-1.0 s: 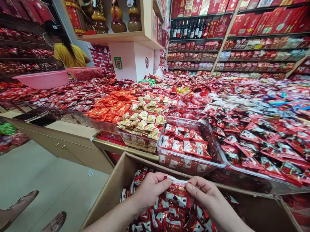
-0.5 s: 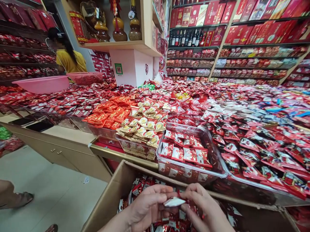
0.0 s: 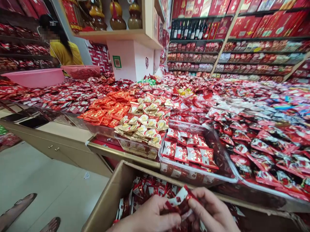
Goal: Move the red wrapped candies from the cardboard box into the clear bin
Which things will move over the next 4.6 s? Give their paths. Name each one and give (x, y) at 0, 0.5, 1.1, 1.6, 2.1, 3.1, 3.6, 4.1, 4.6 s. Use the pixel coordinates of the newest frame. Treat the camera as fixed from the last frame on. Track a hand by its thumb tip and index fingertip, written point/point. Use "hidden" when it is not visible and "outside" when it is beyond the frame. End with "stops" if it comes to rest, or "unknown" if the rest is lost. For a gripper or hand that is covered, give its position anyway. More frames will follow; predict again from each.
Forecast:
red and white wrapped candy: (180, 200) (183, 202) (179, 153) (166, 155) (165, 151) (165, 153) (166, 152) (170, 152) (170, 152)
left hand: (181, 220)/(187, 218) (179, 223)/(181, 191) (172, 213)/(173, 206) (169, 222)/(174, 213) (170, 223)/(175, 215) (166, 230)/(173, 219) (148, 231)/(151, 230) outside/(153, 223) (172, 218)/(169, 213)
right hand: (190, 198)/(189, 204) (196, 204)/(190, 188) (184, 150)/(185, 151) (170, 158)/(171, 158) (169, 159)/(168, 157) (170, 160)/(172, 161) (170, 162)/(169, 162) (179, 156)/(179, 157) outside/(189, 209)

